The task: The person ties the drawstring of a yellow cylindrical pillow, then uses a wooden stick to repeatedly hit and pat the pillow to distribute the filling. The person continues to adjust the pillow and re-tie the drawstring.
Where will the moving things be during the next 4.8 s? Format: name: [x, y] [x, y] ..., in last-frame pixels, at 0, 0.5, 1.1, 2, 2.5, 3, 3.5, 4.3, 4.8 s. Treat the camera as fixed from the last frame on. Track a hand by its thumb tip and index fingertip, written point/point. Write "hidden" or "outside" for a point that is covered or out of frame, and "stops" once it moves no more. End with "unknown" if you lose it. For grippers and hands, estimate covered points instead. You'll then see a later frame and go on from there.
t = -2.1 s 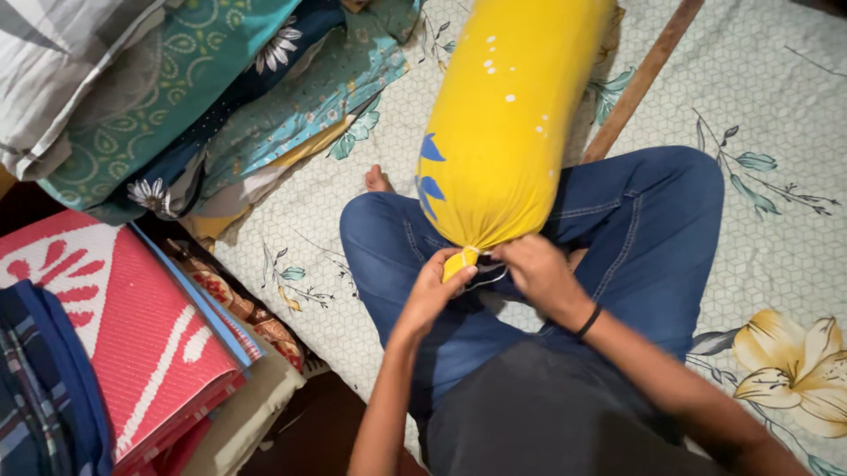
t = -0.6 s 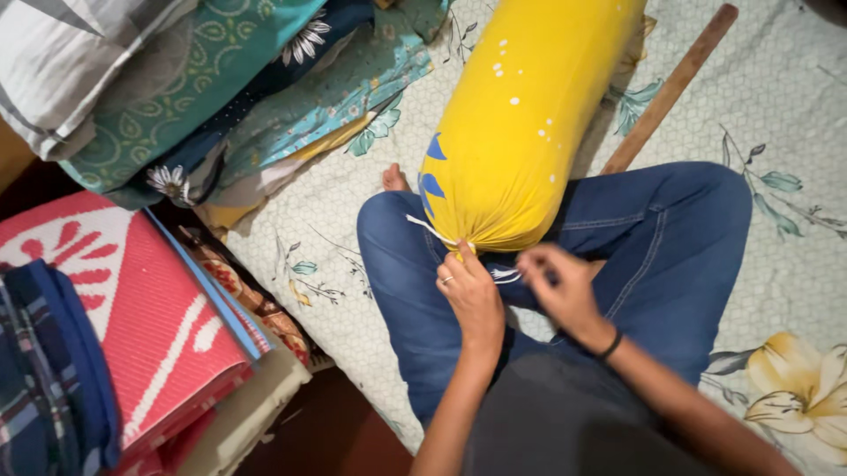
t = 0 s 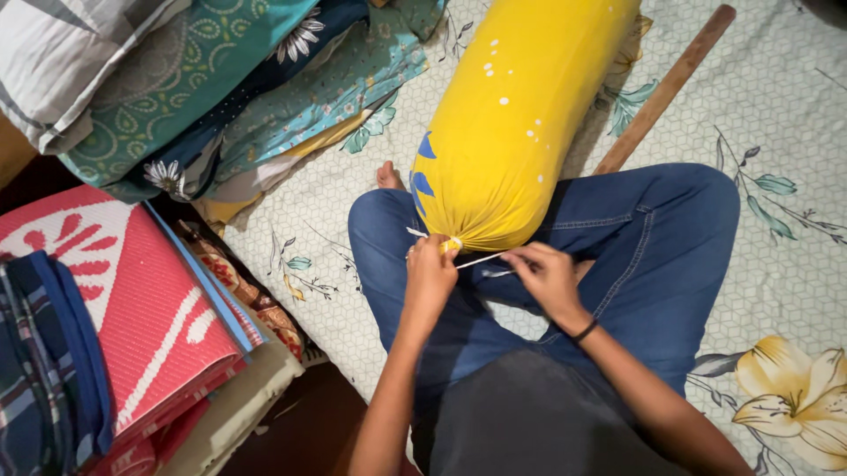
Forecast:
white drawstring: [466, 258] [428, 210] [423, 186] [462, 244] [477, 262] [464, 237] [460, 243] [510, 254] [506, 252]
yellow cylindrical pillow: [516, 112] [528, 103] [523, 108] [546, 109] [534, 114] stops
left hand: [451, 247]/[446, 239] [464, 266]/[452, 240] [468, 256]/[458, 234] [488, 264]/[479, 267] [474, 268]/[466, 259] [485, 264]/[473, 258] [465, 265]/[469, 254] [469, 258]/[484, 265] [485, 263]/[498, 259]
right hand: [507, 257]/[508, 253] [413, 178]/[417, 175] [501, 250]/[489, 248] [463, 238]/[439, 223] [520, 275]/[513, 267] [448, 225]/[443, 221] [433, 200]/[436, 198] [580, 237]/[572, 239] [557, 214]/[546, 215]

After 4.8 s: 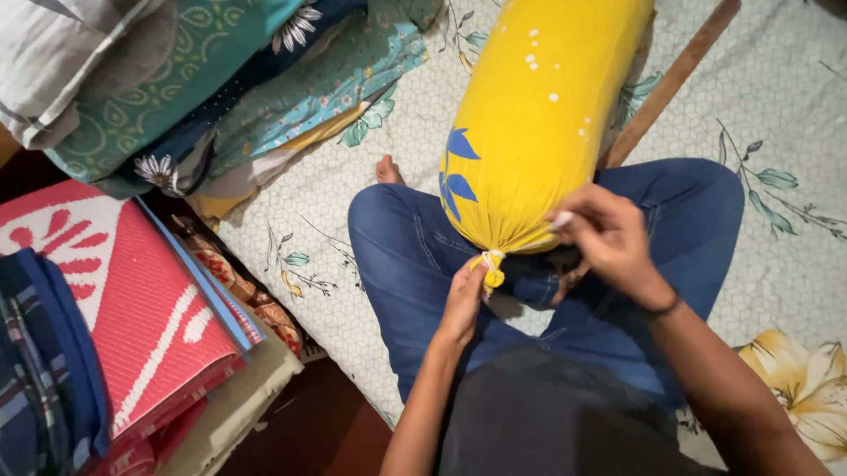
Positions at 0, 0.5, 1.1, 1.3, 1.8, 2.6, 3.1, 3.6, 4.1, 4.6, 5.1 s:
white drawstring: [510, 251] [449, 234] [460, 250] [471, 255] [481, 256] [501, 244] [475, 230] [459, 234] [480, 243] [484, 243] [499, 244]
left hand: [487, 261]/[500, 258] [497, 267]/[487, 248] [488, 268]/[488, 255] [490, 258]/[499, 251] [475, 261]/[487, 251] [460, 222]/[465, 234] [485, 268]/[495, 245] [492, 258]/[498, 239] [496, 262]/[492, 240] [502, 262]/[494, 243] [493, 250]/[485, 237]
right hand: [563, 214]/[552, 215] [399, 226]/[398, 220] [515, 232]/[508, 235] [521, 282]/[516, 261] [511, 274]/[507, 276] [547, 255]/[546, 251] [469, 222]/[470, 213] [521, 230]/[519, 224] [496, 271]/[492, 258] [487, 263]/[476, 259] [524, 253]/[516, 258]

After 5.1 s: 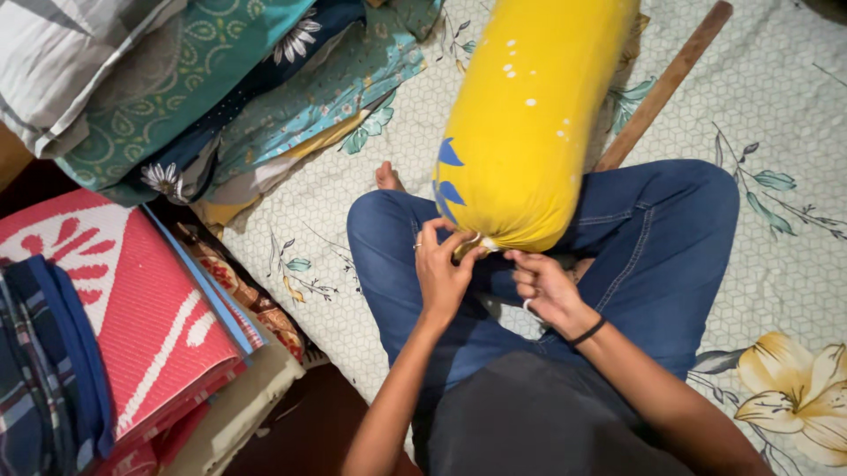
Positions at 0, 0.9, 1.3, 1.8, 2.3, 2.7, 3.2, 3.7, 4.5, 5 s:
white drawstring: [490, 245] [454, 247] [448, 248] [457, 245] [465, 242] [468, 240] [483, 250] [482, 255] [476, 249] [472, 247]
yellow cylindrical pillow: [529, 114] [502, 113] [505, 109] [514, 108] [516, 116] [515, 113] [526, 116] [522, 117] stops
left hand: [482, 249]/[474, 237] [470, 247]/[461, 241] [457, 246]/[439, 246] [464, 253]/[456, 247] [470, 253]/[468, 247] [471, 249]/[477, 250] [476, 257]/[478, 247] [472, 254]/[477, 247] [478, 257]/[474, 253] [471, 279]/[468, 260]
right hand: [515, 254]/[508, 259] [458, 242]/[448, 232] [444, 241]/[443, 230] [445, 231]/[449, 214] [449, 211]/[451, 191] [482, 261]/[483, 245] [517, 268]/[516, 270] [500, 274]/[504, 292] [499, 254]/[496, 241] [487, 230]/[487, 218]

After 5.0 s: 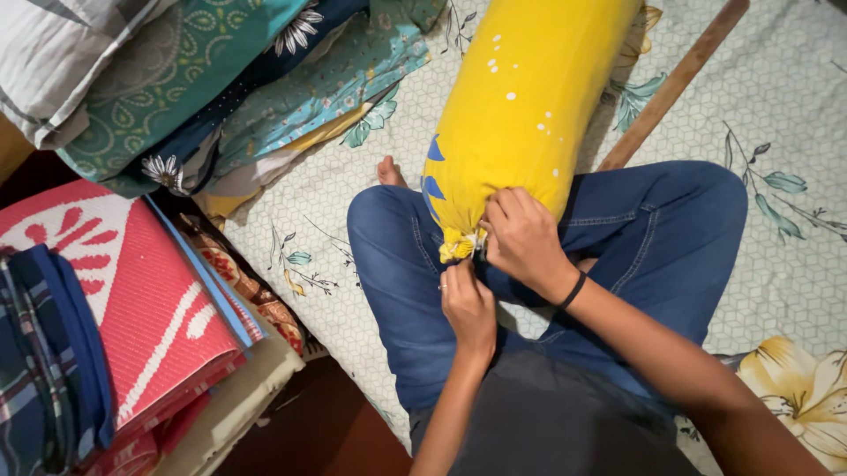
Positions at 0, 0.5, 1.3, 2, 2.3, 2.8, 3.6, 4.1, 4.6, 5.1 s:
white drawstring: [474, 243] [488, 254] [481, 241] [477, 244] [480, 245] [485, 245] [489, 253] [489, 266] [483, 252] [484, 249]
left hand: [472, 275]/[469, 257] [493, 285]/[480, 272] [461, 216]/[468, 222] [439, 243]/[435, 243] [458, 251]/[460, 236] [461, 248]/[461, 238] [490, 265]/[487, 257] [481, 271]/[487, 259] [487, 275]/[483, 262] [484, 273]/[475, 265]
right hand: [488, 227]/[489, 214] [490, 231]/[492, 227] [495, 263]/[492, 262] [510, 265]/[505, 258] [507, 266]/[502, 255] [517, 259]/[508, 255] [504, 285]/[501, 270] [519, 301]/[505, 283] [497, 281]/[488, 270] [498, 274]/[483, 259]

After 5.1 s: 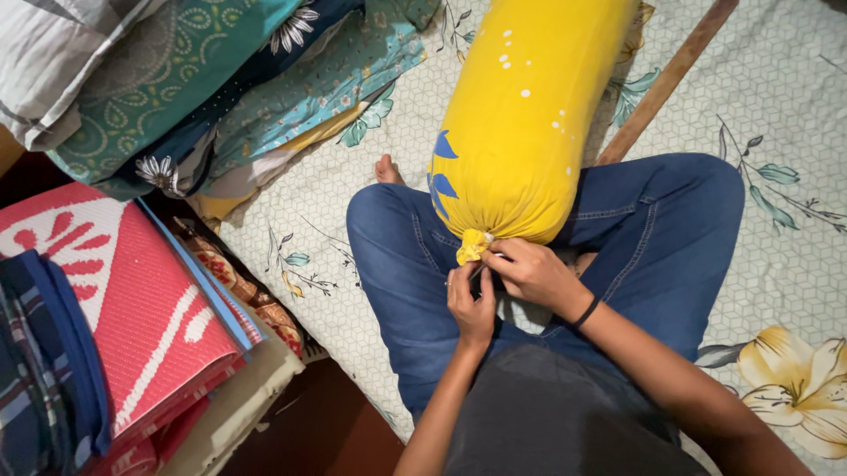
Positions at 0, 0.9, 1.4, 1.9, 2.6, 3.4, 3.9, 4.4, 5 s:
white drawstring: [486, 246] [486, 258] [483, 257] [495, 235] [490, 241] [494, 251] [492, 254] [483, 279] [494, 251]
left hand: [486, 269]/[477, 262] [490, 263]/[492, 257] [486, 267]/[481, 256] [478, 248]/[470, 242] [456, 242]/[457, 238] [475, 229]/[478, 235] [485, 226]/[486, 234] [479, 231]/[482, 233] [485, 261]/[480, 241]
right hand: [500, 271]/[486, 256] [510, 266]/[502, 254] [500, 251]/[499, 243] [511, 224]/[519, 220] [506, 242]/[509, 235] [495, 267]/[498, 256] [492, 277]/[487, 269] [477, 334]/[478, 320] [505, 258]/[510, 250]

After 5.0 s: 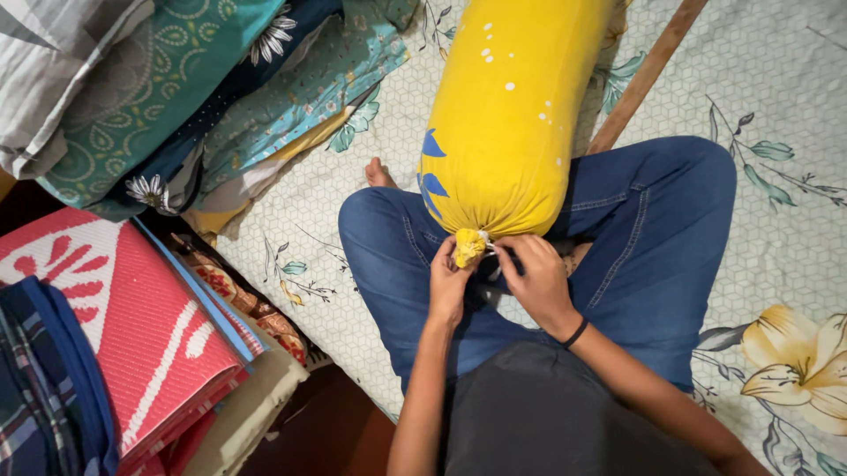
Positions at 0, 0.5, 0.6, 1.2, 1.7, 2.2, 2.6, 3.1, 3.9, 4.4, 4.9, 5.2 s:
white drawstring: [487, 246] [488, 248] [490, 250] [484, 252] [481, 239] [481, 243] [484, 247] [489, 245] [492, 236] [482, 235] [477, 236] [470, 235]
left hand: [480, 256]/[473, 236] [482, 256]/[478, 244] [483, 259]/[482, 246] [478, 249]/[478, 240] [477, 249]/[476, 237] [478, 258]/[480, 247] [480, 264]/[480, 248] [488, 262]/[482, 244] [456, 240]/[454, 235] [468, 240]/[468, 231] [463, 241]/[459, 234] [473, 249]/[474, 240]
right hand: [498, 253]/[502, 244] [508, 257]/[509, 248] [505, 260]/[505, 251] [493, 274]/[496, 262] [495, 245]/[500, 238] [486, 254]/[489, 239] [490, 261]/[495, 250] [493, 255]/[498, 246] [499, 239]/[507, 234] [497, 243]/[494, 235] stops

